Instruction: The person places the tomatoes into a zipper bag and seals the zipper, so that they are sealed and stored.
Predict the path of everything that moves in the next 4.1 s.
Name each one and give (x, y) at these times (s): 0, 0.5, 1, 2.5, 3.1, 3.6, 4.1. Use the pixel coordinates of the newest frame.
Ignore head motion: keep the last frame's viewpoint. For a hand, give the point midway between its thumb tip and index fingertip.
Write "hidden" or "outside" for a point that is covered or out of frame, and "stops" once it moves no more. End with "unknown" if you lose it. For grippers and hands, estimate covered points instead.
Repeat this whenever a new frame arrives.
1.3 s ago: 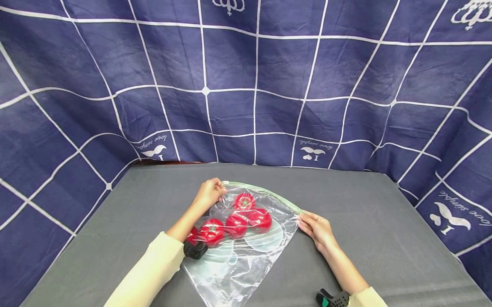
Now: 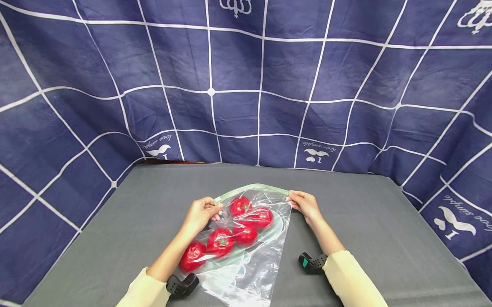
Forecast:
clear zipper bag of tomatoes: (238, 240) (247, 247) (246, 246) (245, 247) (246, 247) (244, 246) (240, 245)
left hand: (217, 211) (231, 223) (222, 205) (230, 199) (228, 198) (213, 190) (196, 187)
right hand: (287, 196) (283, 188) (285, 187) (224, 195) (226, 193) (246, 188) (278, 185)

